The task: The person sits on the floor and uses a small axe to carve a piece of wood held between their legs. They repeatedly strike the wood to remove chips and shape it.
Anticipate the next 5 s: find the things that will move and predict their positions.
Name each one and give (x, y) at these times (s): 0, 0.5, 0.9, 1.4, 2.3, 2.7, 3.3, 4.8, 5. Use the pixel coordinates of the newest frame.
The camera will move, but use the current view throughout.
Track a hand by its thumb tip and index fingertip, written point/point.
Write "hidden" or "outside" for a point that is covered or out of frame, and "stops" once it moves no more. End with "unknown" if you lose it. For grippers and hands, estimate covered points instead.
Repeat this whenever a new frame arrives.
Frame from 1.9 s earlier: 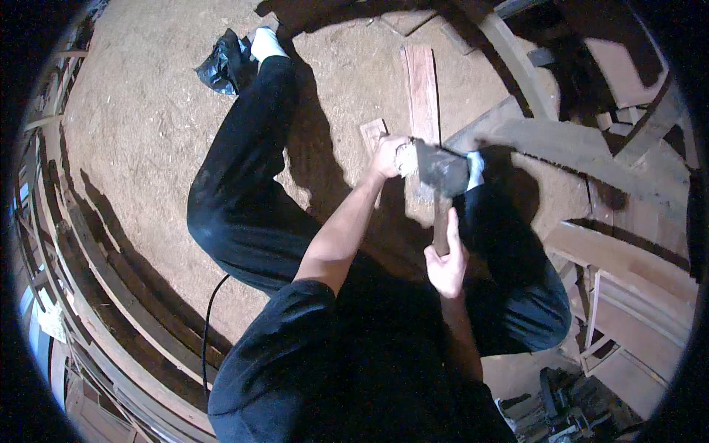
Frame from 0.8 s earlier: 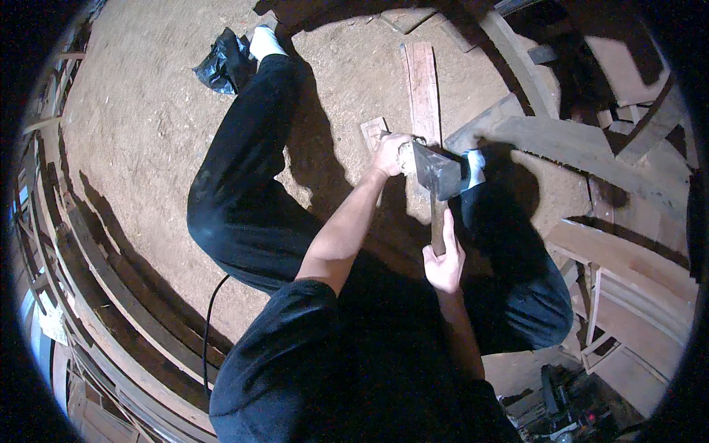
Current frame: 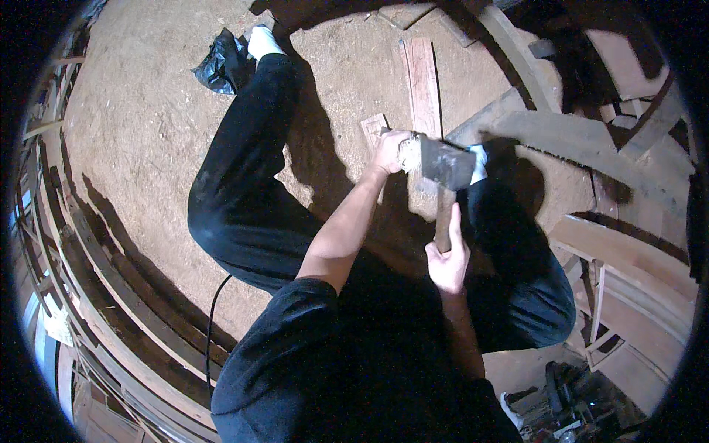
small axe with wooden handle: (445, 196) (468, 204) (480, 202) (474, 198) (473, 193) (474, 197) (476, 187) (457, 200) (450, 196)
chisel with frayed wooden handle: (400, 148) (408, 140) (401, 136) (405, 134) (406, 136) (402, 134) (406, 135) (406, 143) (409, 144)
left hand: (412, 153)/(412, 144) (427, 144)/(422, 138) (423, 141)/(415, 131) (426, 136)/(412, 131) (427, 138)/(417, 132) (424, 135)/(414, 130) (427, 136)/(417, 131) (425, 147)/(419, 141) (428, 150)/(423, 142)
right hand: (436, 245)/(457, 204) (442, 251)/(479, 214) (449, 249)/(486, 211) (444, 242)/(482, 204) (444, 228)/(465, 208) (457, 230)/(473, 214) (451, 206)/(460, 197) (431, 238)/(444, 220) (428, 232)/(450, 205)

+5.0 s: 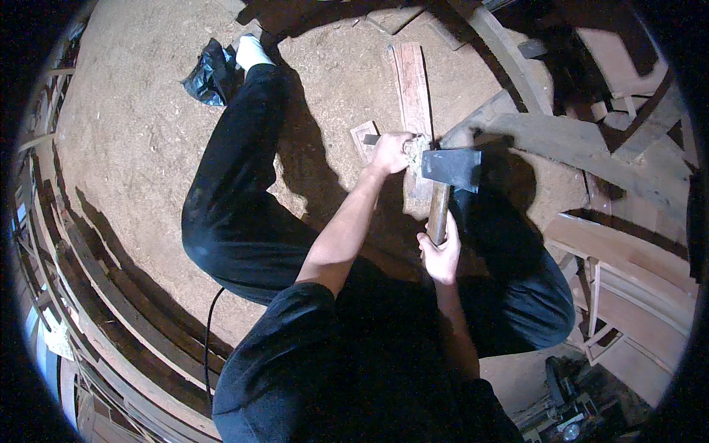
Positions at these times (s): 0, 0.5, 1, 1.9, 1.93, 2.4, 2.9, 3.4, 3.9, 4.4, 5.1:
small axe with wooden handle: (441, 198) (439, 200) (456, 202) (441, 196) (443, 194) (450, 194) (466, 197) (447, 194) (436, 191) (450, 195) (447, 199)
right hand: (420, 235)/(442, 207) (423, 236)/(445, 209) (429, 235)/(458, 207) (428, 231)/(451, 198) (429, 230)/(453, 197) (431, 230)/(457, 196) (435, 231)/(468, 203) (432, 229)/(464, 199) (427, 228)/(450, 192) (432, 236)/(458, 201) (426, 241)/(454, 207)

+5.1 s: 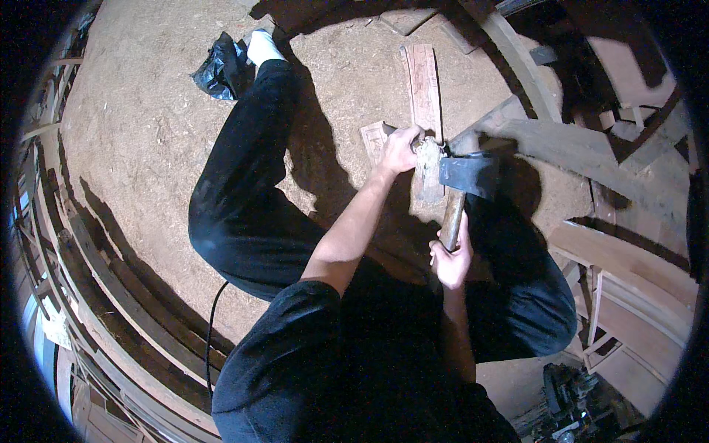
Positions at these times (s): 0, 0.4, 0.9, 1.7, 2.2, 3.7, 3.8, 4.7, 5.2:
small axe with wooden handle: (455, 204) (461, 203) (451, 191) (472, 196) (452, 188) (456, 202) (456, 201) (467, 203) (454, 199)
chisel with frayed wooden handle: (407, 142) (407, 144) (408, 143) (410, 140) (409, 142) (388, 170) (395, 168) (414, 157) (413, 148)
left hand: (432, 149)/(420, 142) (431, 153)/(421, 145) (433, 153)/(423, 146) (431, 145)/(420, 138) (432, 150)/(423, 144) (405, 165)/(395, 165) (410, 164)/(399, 163) (435, 165)/(422, 162) (436, 156)/(425, 150)
right hand: (433, 245)/(463, 212) (439, 243)/(466, 211) (433, 229)/(459, 195) (445, 224)/(478, 196) (444, 220)/(473, 189) (429, 240)/(461, 208) (430, 240)/(461, 208) (439, 240)/(472, 210) (441, 236)/(475, 207)

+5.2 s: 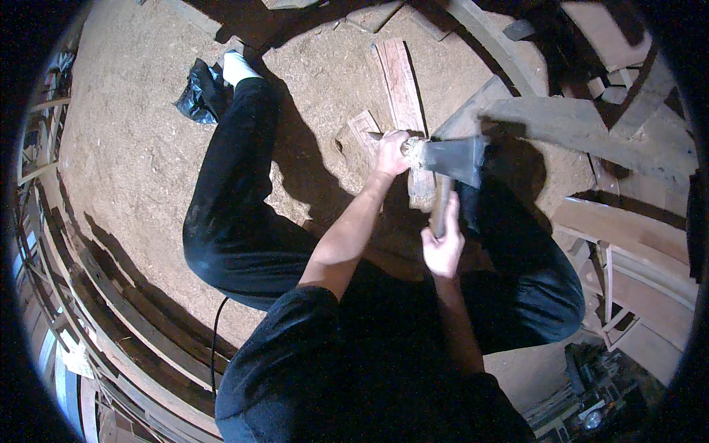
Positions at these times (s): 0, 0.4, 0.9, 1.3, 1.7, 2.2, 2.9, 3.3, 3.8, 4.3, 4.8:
small axe with wooden handle: (442, 192) (437, 189) (448, 195) (444, 191) (444, 188) (470, 197) (450, 191) (448, 189) (467, 198) (434, 190) (437, 194)

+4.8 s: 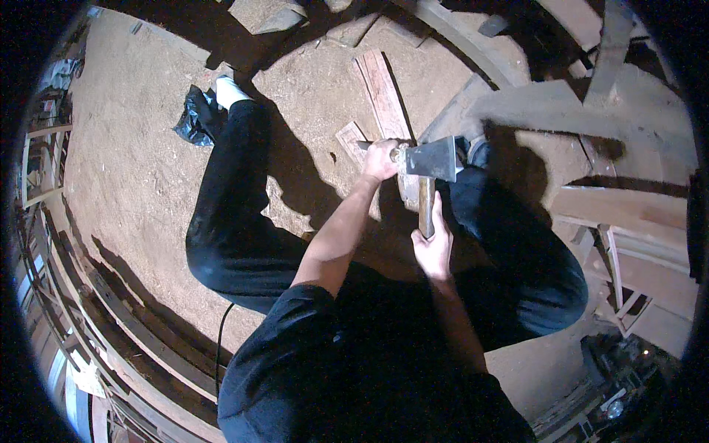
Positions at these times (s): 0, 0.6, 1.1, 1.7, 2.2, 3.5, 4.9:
small axe with wooden handle: (427, 192) (439, 201) (425, 200) (430, 184) (453, 195) (437, 191) (446, 185)
chisel with frayed wooden handle: (385, 152) (383, 140) (374, 133) (378, 145) (402, 163) (392, 150) (395, 146)
left hand: (407, 154)/(400, 147) (390, 142)/(392, 132) (386, 131)/(390, 125) (398, 147)/(401, 140) (421, 169)/(416, 159) (412, 152)/(403, 151) (410, 150)/(406, 143)
right hand: (420, 231)/(440, 191) (417, 244)/(447, 202) (412, 244)/(437, 199) (416, 227)/(442, 183) (435, 237)/(459, 196) (420, 234)/(449, 191) (428, 222)/(459, 183)

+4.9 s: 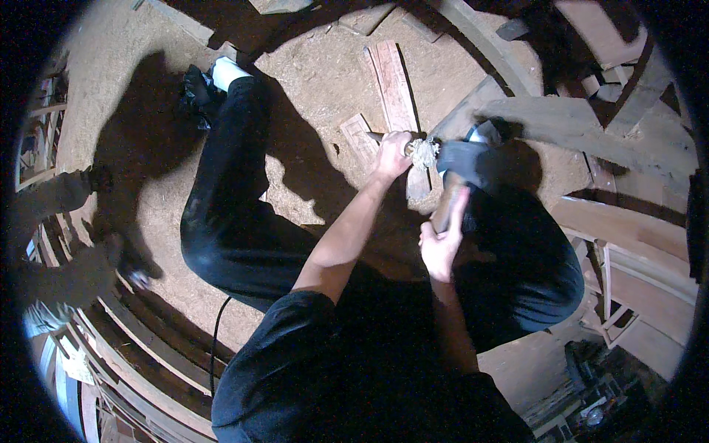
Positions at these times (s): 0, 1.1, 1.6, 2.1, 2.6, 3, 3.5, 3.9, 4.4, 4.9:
small axe with wooden handle: (452, 192) (437, 194) (442, 190) (451, 191) (460, 194) (458, 195) (440, 193) (442, 189) (439, 186) (459, 194)

